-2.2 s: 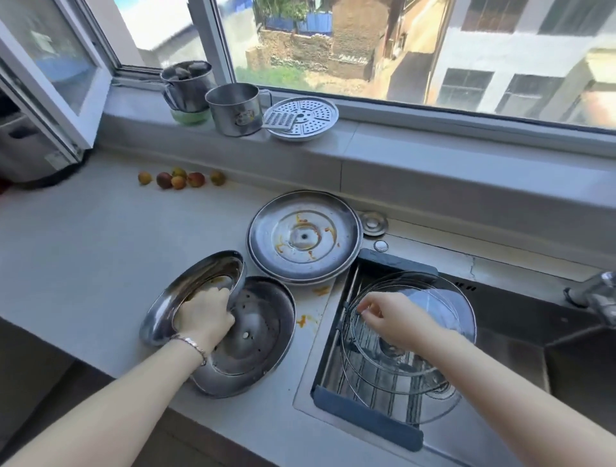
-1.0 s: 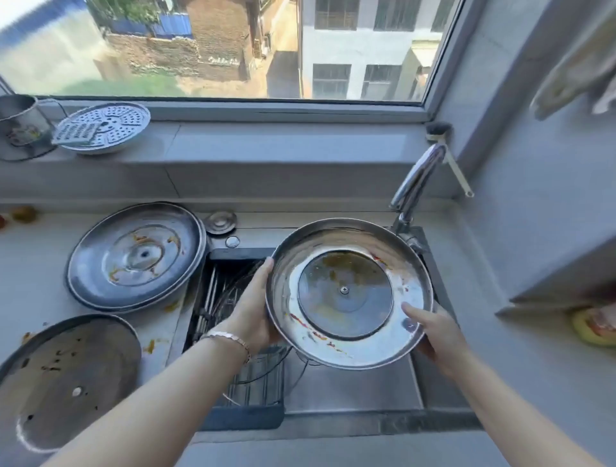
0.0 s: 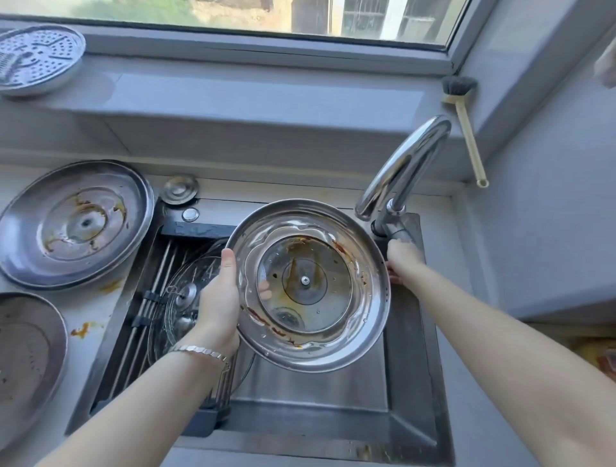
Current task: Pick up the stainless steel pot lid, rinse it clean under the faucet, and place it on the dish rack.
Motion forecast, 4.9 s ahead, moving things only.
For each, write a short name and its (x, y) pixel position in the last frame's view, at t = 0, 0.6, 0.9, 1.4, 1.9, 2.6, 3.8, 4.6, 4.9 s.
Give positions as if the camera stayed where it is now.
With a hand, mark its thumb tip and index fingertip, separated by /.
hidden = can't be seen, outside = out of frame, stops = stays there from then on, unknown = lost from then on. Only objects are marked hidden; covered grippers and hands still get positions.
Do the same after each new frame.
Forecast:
steel pot lid with glass center and dark knob: (307, 283) (318, 287) (319, 289) (332, 291) (336, 292) (324, 299) (317, 276) (331, 294) (321, 297)
left hand: (227, 246)/(262, 265) (243, 245)/(270, 266) (243, 248)/(270, 268) (251, 241)/(280, 272) (255, 252)/(281, 277) (245, 264)/(269, 301) (242, 234)/(259, 267) (253, 254)/(267, 287) (254, 251)/(254, 299)
right hand: (393, 245)/(393, 243) (399, 251)/(394, 259) (399, 251)/(395, 260) (279, 319)/(288, 261) (280, 329)/(290, 268) (320, 278)/(365, 257) (299, 352)/(276, 336) (295, 344)/(282, 298) (313, 323)/(304, 278)

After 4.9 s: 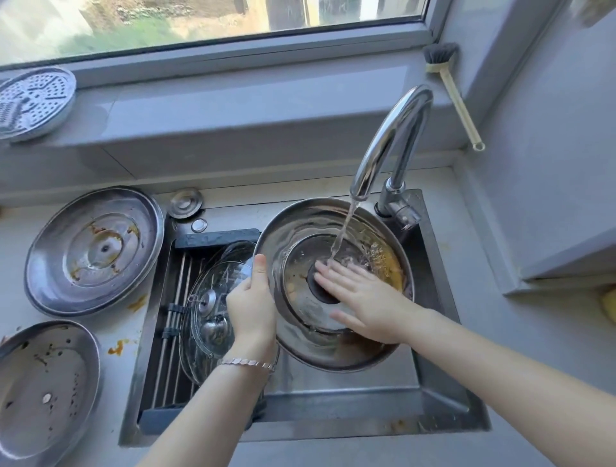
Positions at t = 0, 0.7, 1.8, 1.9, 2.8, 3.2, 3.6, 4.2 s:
steel pot lid with glass center and dark knob: (332, 282) (292, 284) (342, 276) (347, 277) (388, 310) (349, 292) (350, 300) (350, 300)
left hand: (261, 248)/(269, 294) (244, 257)/(254, 259) (261, 246)/(280, 287) (261, 246)/(277, 288) (332, 287)/(325, 288) (330, 265)/(332, 291) (299, 255)/(324, 289) (302, 250)/(318, 288)
right hand: (329, 308)/(314, 267) (355, 300)/(357, 273) (275, 314)/(266, 267) (287, 324)/(275, 278) (374, 275)/(399, 290) (324, 242)/(327, 217) (321, 228)/(325, 209) (327, 227)/(337, 214)

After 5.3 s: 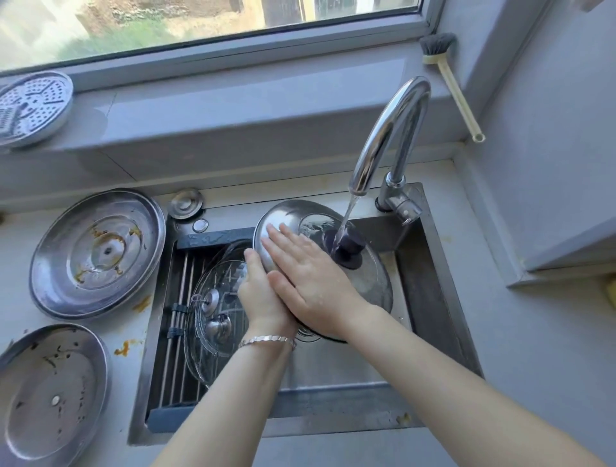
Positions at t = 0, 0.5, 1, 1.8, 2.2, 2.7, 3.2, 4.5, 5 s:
steel pot lid with glass center and dark knob: (327, 268) (300, 267) (290, 260) (336, 300) (333, 306) (303, 278) (296, 280) (353, 277) (356, 315)
left hand: (256, 245)/(286, 250) (233, 258)/(256, 258) (221, 261)/(244, 262) (253, 254)/(289, 267) (274, 254)/(304, 284) (239, 238)/(263, 260) (221, 246)/(254, 255) (277, 291)/(300, 291) (365, 306)/(349, 321)
right hand: (266, 268)/(263, 231) (302, 295)/(296, 254) (323, 268)/(339, 253) (361, 207)/(345, 227) (295, 232)/(290, 219) (326, 233)/(331, 248) (324, 222)/(316, 246) (417, 234)/(408, 227) (390, 244)/(384, 277)

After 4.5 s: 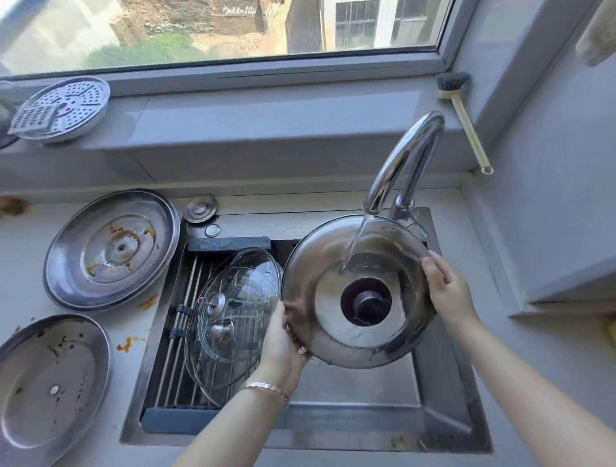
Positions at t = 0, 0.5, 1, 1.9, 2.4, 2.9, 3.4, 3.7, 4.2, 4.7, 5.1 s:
steel pot lid with glass center and dark knob: (358, 293) (360, 329) (380, 317) (359, 321) (339, 318) (355, 305) (385, 325) (382, 333) (293, 301) (220, 296) (218, 303)
left hand: (284, 299)/(305, 302) (369, 321)/(352, 335) (325, 303)/(306, 291) (290, 307)/(304, 308) (280, 300)/(287, 311) (323, 284)/(313, 304) (296, 331)/(300, 333) (289, 346)/(296, 348) (203, 349)/(206, 345) (128, 362)/(131, 356) (129, 354)/(132, 350)
right hand: (423, 256)/(415, 249) (396, 263)/(388, 296) (440, 369)/(420, 351) (427, 251)/(423, 254) (391, 249)/(396, 231) (354, 358)/(363, 340) (412, 280)/(441, 283) (419, 289)/(436, 314) (350, 239)/(343, 252) (244, 254)/(251, 270) (239, 274)/(266, 280)

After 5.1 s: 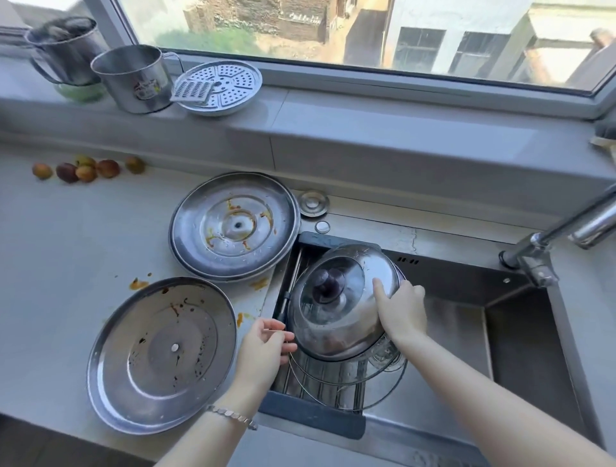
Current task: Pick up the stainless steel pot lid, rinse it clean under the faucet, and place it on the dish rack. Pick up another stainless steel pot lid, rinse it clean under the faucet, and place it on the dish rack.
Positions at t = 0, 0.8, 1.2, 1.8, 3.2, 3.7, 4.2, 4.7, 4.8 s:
steel pot lid with glass center and dark knob: (342, 300) (399, 306) stops
large all-steel pot lid with concentric ridges: (235, 226) (235, 226) (239, 227) (422, 278) (455, 316) (472, 318) (471, 315) (481, 310) (481, 308)
chrome faucet handle: (541, 273) (541, 273) (541, 273) (541, 273) (557, 272) (565, 274) (595, 275) stops
left hand: (278, 331)/(285, 329) (251, 262)/(258, 271) (259, 248)/(257, 242) (366, 323)/(372, 310) (399, 266)/(396, 292) (402, 270)/(410, 303) (405, 269)/(408, 294) (408, 274)/(422, 299) (409, 272)/(418, 297)
right hand: (379, 277)/(395, 289) (388, 279)/(380, 282) (416, 305)/(404, 309) (562, 261)/(500, 278) (537, 271)/(520, 286) (537, 284)/(525, 292) (511, 278)/(532, 259) (478, 340)/(473, 283) (490, 336)/(481, 279)

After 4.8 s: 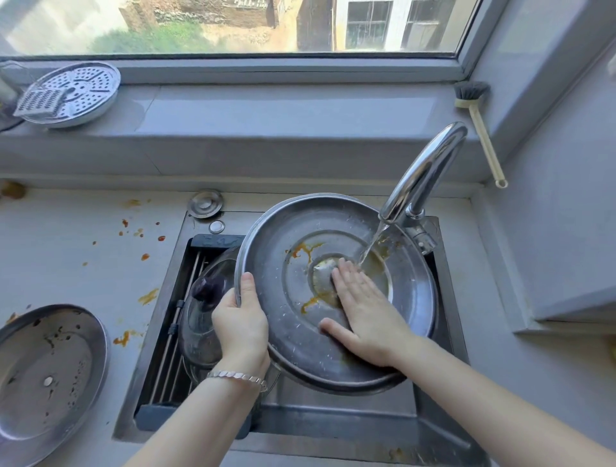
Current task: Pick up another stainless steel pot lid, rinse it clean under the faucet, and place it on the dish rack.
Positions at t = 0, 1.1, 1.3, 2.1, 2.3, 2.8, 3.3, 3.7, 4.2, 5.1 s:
large all-steel pot lid with concentric ridges: (335, 291) (345, 304) (347, 311) (346, 321) (335, 304) (347, 309) (345, 324) (343, 268) (319, 242) (382, 345)
left hand: (245, 268)/(262, 292) (250, 275)/(267, 301) (255, 274)/(269, 301) (274, 265)/(268, 307) (251, 267)/(253, 306) (259, 258)/(269, 296) (269, 267)/(259, 308) (248, 239)/(266, 273) (231, 236)/(235, 283) (332, 292)/(303, 315)
right hand: (319, 322)/(335, 262) (297, 318)/(299, 268) (291, 301)/(300, 251) (319, 261)/(347, 233) (271, 336)/(272, 279) (275, 293)/(274, 243) (360, 261)/(401, 250) (264, 292)/(260, 244) (310, 330)/(323, 288) (398, 335)/(384, 337)

